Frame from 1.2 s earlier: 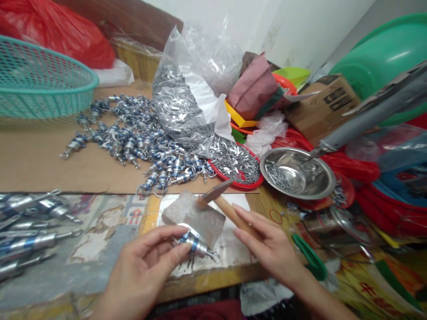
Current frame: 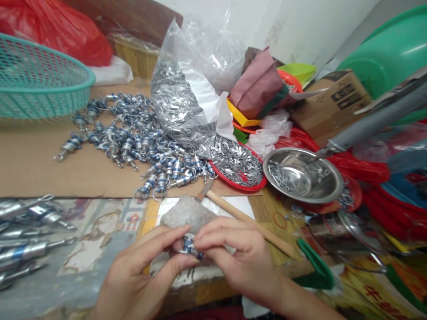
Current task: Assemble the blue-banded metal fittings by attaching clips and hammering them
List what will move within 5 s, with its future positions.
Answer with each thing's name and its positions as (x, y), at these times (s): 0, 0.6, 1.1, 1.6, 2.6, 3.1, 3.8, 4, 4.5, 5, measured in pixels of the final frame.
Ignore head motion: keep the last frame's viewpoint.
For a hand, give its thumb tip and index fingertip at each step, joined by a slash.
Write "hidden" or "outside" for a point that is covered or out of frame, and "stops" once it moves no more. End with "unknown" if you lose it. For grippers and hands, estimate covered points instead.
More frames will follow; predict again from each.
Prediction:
wooden-handled hammer: (242, 217) (242, 217) (242, 217) (242, 217) (242, 217) (242, 214) (241, 243) (240, 219) (243, 223) (243, 223)
blue-banded metal fitting: (191, 248) (195, 253) (189, 256) (194, 255) (191, 254) (194, 254) (190, 259) hidden hidden hidden
blue-banded metal fitting: (148, 186) (148, 186) (148, 186) (148, 186) (148, 186) (148, 186) (148, 186) (148, 186) (146, 185) (187, 228)
left hand: (191, 250)/(195, 231) (186, 259)/(192, 261) (197, 264)/(186, 230) (194, 254)/(177, 216) (195, 255)/(176, 215) (196, 252)/(177, 213) (183, 256)/(163, 212) unknown
right hand: (202, 244)/(192, 252) (210, 276)/(195, 274) (207, 245)/(199, 238) (234, 170)/(236, 164) (183, 244)/(172, 244) (246, 226)/(242, 218) (261, 257)/(248, 232) (246, 225)/(240, 213) (228, 171)/(231, 162) (244, 167)/(242, 161)

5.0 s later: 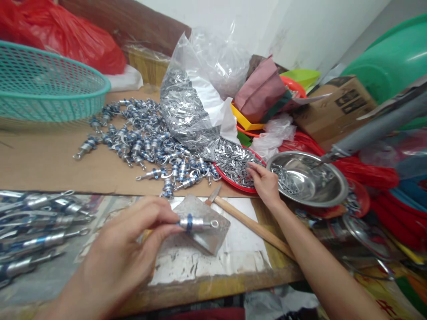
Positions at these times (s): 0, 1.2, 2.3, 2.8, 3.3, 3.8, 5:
blue-banded metal fitting: (192, 223) (196, 236) (203, 254) (203, 252) (197, 251) (203, 252) (208, 254)
left hand: (175, 221)/(179, 226) (191, 235)/(195, 240) (204, 247)/(184, 212) (200, 247)/(181, 211) (202, 248)/(181, 211) (201, 246)/(180, 212) (201, 246)/(204, 252)
right hand: (248, 169)/(246, 163) (217, 264)/(197, 255) (238, 175)/(238, 171) (227, 225)/(212, 233) (209, 257)/(193, 252) (249, 222)/(246, 216) (241, 176)/(232, 177)

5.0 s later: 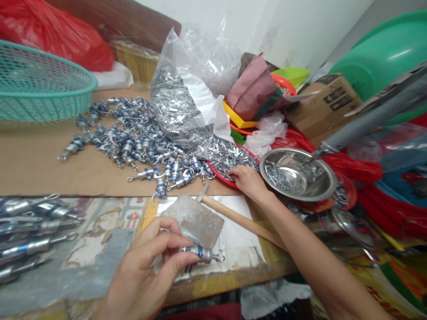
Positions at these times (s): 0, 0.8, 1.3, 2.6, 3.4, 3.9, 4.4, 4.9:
wooden-handled hammer: (235, 217) (235, 217) (235, 217) (235, 217) (235, 217) (232, 206) (242, 230) (229, 218)
blue-banded metal fitting: (199, 252) (189, 248) (195, 248) (191, 251) (185, 250) (192, 250) stops
left hand: (193, 246)/(196, 251) (191, 249)/(200, 247) (187, 248)/(191, 256) (192, 250)/(179, 212) (191, 252)/(180, 213) (194, 250)/(178, 210) (192, 250)/(175, 208) (186, 253)/(186, 252)
right hand: (234, 174)/(226, 176) (202, 248)/(187, 251) (214, 266)/(195, 261) (196, 233)/(192, 240) (191, 237)/(179, 235) (228, 211)/(223, 200) (245, 257)/(226, 229) (224, 190)/(218, 191)

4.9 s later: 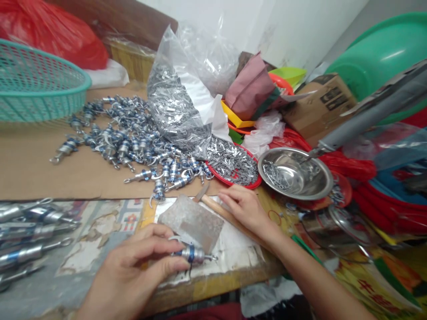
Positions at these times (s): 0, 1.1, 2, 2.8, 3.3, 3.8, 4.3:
wooden-handled hammer: (228, 218) (238, 223) (238, 223) (238, 223) (238, 223) (238, 223) (227, 214)
blue-banded metal fitting: (191, 254) (195, 245) (189, 248) stops
left hand: (186, 255)/(186, 254) (188, 248)/(187, 223) (181, 253)/(184, 251) (198, 247)/(174, 212) (190, 248)/(171, 212) (188, 252)/(186, 229) (188, 250)/(175, 215)
right hand: (222, 190)/(217, 191) (202, 221)/(197, 221) (206, 267)/(191, 267) (227, 170)/(228, 164) (195, 246)/(185, 250) (196, 261)/(197, 261) (225, 218)/(223, 214)

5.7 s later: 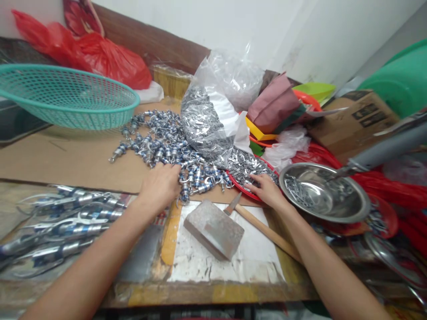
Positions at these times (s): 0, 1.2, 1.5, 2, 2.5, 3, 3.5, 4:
blue-banded metal fitting: hidden (206, 247) (207, 252) (210, 255) (212, 254) (209, 250) (211, 253) (210, 250)
left hand: (187, 174)/(185, 168) (217, 254)/(212, 229) (222, 258)/(219, 242) (212, 262)/(214, 258) (201, 245)/(205, 248) (215, 250)/(198, 217) (212, 243)/(193, 212) (212, 242)/(189, 213)
right hand: (246, 184)/(248, 178) (227, 249)/(216, 252) (226, 254)/(226, 255) (229, 268)/(227, 257) (227, 266)/(216, 266) (223, 237)/(220, 235) (262, 186)/(255, 179) (220, 237)/(211, 242)

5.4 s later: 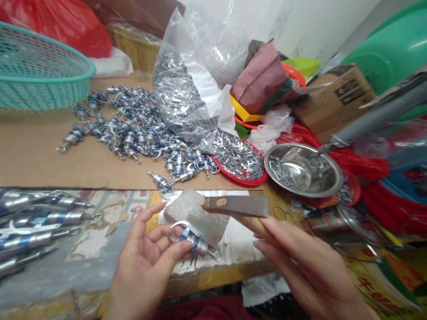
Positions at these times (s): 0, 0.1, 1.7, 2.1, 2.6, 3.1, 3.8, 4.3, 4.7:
wooden-handled hammer: (252, 220) (238, 239) (248, 218) stops
blue-banded metal fitting: (194, 242) (196, 241) (199, 238) (193, 240) (199, 248) (198, 253) (203, 248) stops
small flat metal clip: hidden hidden hidden (207, 214) (207, 214) (207, 214) (215, 204) (200, 237) (194, 231)
left hand: (193, 234)/(166, 205) (193, 233)/(165, 204) (195, 239)/(193, 220) (196, 245)/(202, 230) (195, 253)/(201, 263) (201, 254)/(189, 222) (197, 243)/(192, 238) (195, 243)/(183, 233) (196, 243)/(178, 230)
right hand: (263, 247)/(256, 216) (259, 258)/(243, 224) (205, 214)/(196, 214) (198, 245)/(190, 245) (219, 272)/(202, 270) (210, 253)/(201, 249) (227, 209)/(209, 204) (203, 239)/(205, 241) (201, 220)/(202, 225)

